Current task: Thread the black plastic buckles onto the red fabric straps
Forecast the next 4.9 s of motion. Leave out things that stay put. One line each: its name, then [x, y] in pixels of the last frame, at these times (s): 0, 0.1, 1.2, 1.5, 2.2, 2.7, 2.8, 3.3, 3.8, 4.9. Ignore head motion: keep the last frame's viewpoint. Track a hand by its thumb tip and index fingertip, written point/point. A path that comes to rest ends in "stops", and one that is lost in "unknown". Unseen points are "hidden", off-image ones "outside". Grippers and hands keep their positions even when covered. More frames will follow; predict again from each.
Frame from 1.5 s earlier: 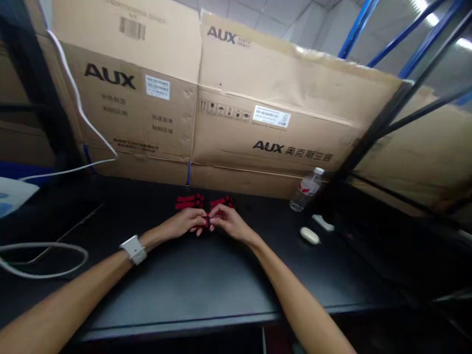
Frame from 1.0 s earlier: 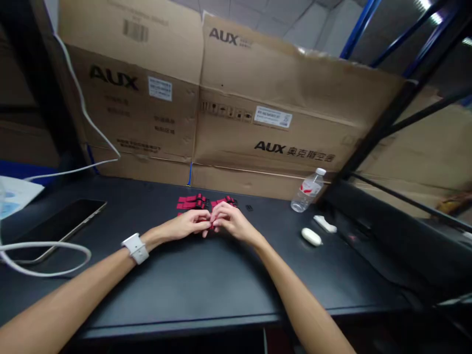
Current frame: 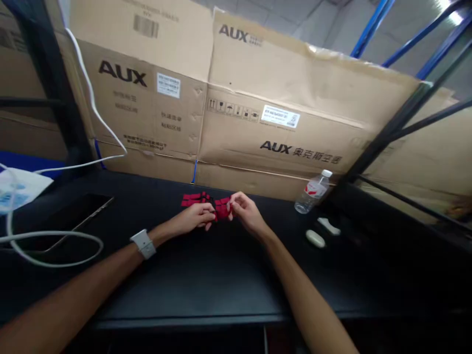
red fabric strap: [221, 212] [219, 213] [215, 217] [214, 218] [214, 214] [217, 210] [217, 211] [212, 206] [209, 205] [195, 210]
red fabric strap: hidden hidden hidden hidden hidden hidden hidden [204, 214] [204, 214] [201, 226]
left hand: [218, 216]/[213, 220] [217, 215]/[211, 220] [216, 217]/[210, 222] [218, 218]/[211, 221] [214, 207]/[210, 209] [214, 208]/[209, 214] [213, 209]/[208, 215] [210, 204]/[205, 210] [204, 202]/[198, 208] [192, 214]/[194, 209]
right hand: [232, 204]/[231, 203] [225, 209]/[226, 204] [215, 221]/[217, 221] [214, 217]/[215, 216] [214, 224]/[214, 210] [215, 220]/[215, 206] [215, 221]/[215, 207] [218, 217]/[219, 205] [218, 214]/[216, 204] [213, 221]/[209, 216]

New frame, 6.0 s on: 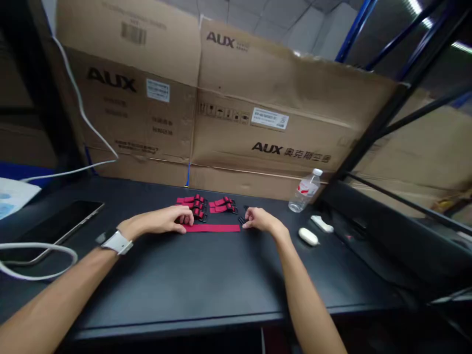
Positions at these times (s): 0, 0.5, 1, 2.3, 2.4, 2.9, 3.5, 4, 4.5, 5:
red fabric strap: [209, 228] [209, 227] [209, 228] [171, 250] [173, 250] [166, 251] [177, 258] [180, 256] [177, 261] [170, 263]
black plastic slider buckle: [241, 219] [232, 216] [232, 217] [227, 206] [226, 207] [218, 206] [210, 214] [209, 214] [206, 218] [208, 220]
left hand: [188, 230]/[191, 227] [180, 225]/[191, 226] [175, 225]/[191, 226] [200, 202]/[206, 207] [200, 202]/[207, 208] [209, 216]/[207, 219] [210, 219]/[206, 218] [212, 216]/[207, 213] [211, 225]/[208, 220] [212, 227]/[213, 221]
right hand: [244, 227]/[245, 221] [231, 220]/[232, 214] [231, 223]/[232, 217] [230, 206]/[230, 202] [230, 207]/[229, 203] [222, 211]/[218, 205] [214, 219]/[211, 213] [212, 219]/[209, 211] [210, 229]/[212, 222] [209, 230]/[211, 220]

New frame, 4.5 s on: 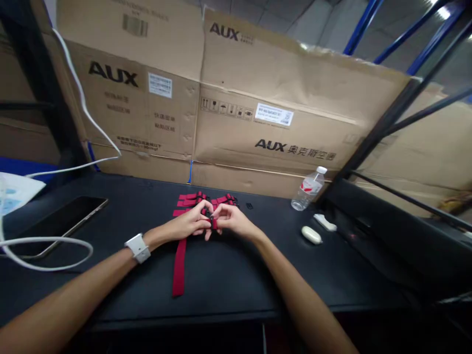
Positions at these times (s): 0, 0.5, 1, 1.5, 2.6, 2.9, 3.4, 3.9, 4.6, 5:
red fabric strap: [181, 258] [174, 260] [217, 224] [220, 228] [216, 226] [209, 222] [211, 221] [206, 221] [210, 223] [210, 227]
black plastic slider buckle: [209, 215] [211, 217] [243, 222] [244, 230] hidden hidden hidden hidden hidden hidden
black plastic loop buckle: [250, 206] [250, 206] [251, 206] [252, 206] [211, 212] [205, 214] [207, 216] [211, 218] hidden hidden
left hand: [215, 223]/[211, 217] [215, 225]/[216, 218] [207, 224]/[201, 225] [206, 223]/[199, 227] [208, 215]/[205, 218] [206, 210]/[203, 213] [208, 212]/[205, 214] [209, 216]/[206, 220] [211, 219]/[207, 221] [210, 220]/[207, 223]
right hand: [213, 226]/[215, 219] [212, 227]/[214, 218] [247, 222]/[244, 218] [250, 206]/[254, 206] [208, 222]/[210, 212] [207, 221]/[208, 219] [210, 220]/[212, 221] [212, 218]/[211, 218] [210, 218]/[214, 223] [208, 224]/[212, 227]

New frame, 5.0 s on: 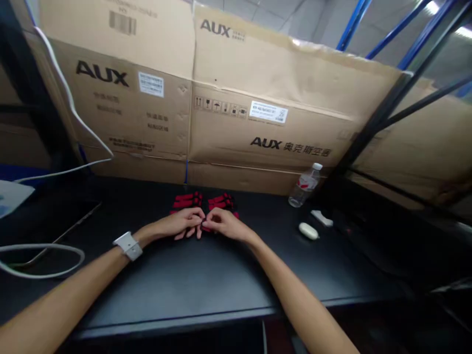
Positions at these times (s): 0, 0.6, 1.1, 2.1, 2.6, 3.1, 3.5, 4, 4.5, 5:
red fabric strap: [207, 227] [209, 218] [204, 210] [215, 218] [211, 219] [207, 224] [209, 223] [209, 215] [208, 216] [206, 221]
black plastic slider buckle: hidden hidden hidden [225, 214] [211, 218] [208, 222] hidden hidden hidden hidden
left hand: [207, 220]/[204, 223] [207, 217]/[202, 221] [197, 207]/[193, 211] [208, 218]/[210, 218] [208, 218]/[207, 222] [207, 221]/[204, 228] [209, 222]/[209, 227] [208, 218]/[206, 223] [208, 215]/[203, 221] [210, 218]/[204, 223]
right hand: [205, 224]/[209, 227] [205, 227]/[205, 216] [213, 220]/[214, 210] [228, 213]/[225, 209] [216, 216]/[216, 213] [208, 220]/[210, 216] [212, 220]/[207, 220] [215, 210]/[215, 209] [208, 214]/[213, 215] [206, 219]/[206, 217]

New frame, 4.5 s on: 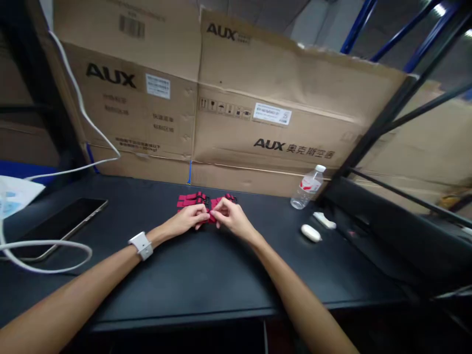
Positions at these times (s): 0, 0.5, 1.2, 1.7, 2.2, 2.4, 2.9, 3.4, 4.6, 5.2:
red fabric strap: [211, 216] [209, 221] [212, 211] [212, 212] [209, 208] [210, 208] [220, 216] [227, 215] stops
black plastic slider buckle: hidden hidden [217, 210] [217, 211] [215, 207] [217, 207] [229, 214] [236, 213] stops
left hand: [211, 215]/[206, 221] [213, 218]/[207, 222] [211, 211]/[206, 216] [209, 211]/[205, 216] [207, 204]/[202, 209] [208, 205]/[206, 204] [211, 222]/[213, 215] [213, 224]/[215, 219] [203, 255]/[211, 226] unknown
right hand: [212, 214]/[216, 215] [209, 219]/[210, 217] [209, 221]/[209, 209] [210, 222]/[208, 210] [217, 216]/[215, 205] [219, 215]/[216, 205] [230, 221]/[228, 210] [237, 212]/[236, 210] [215, 254]/[215, 228] unknown

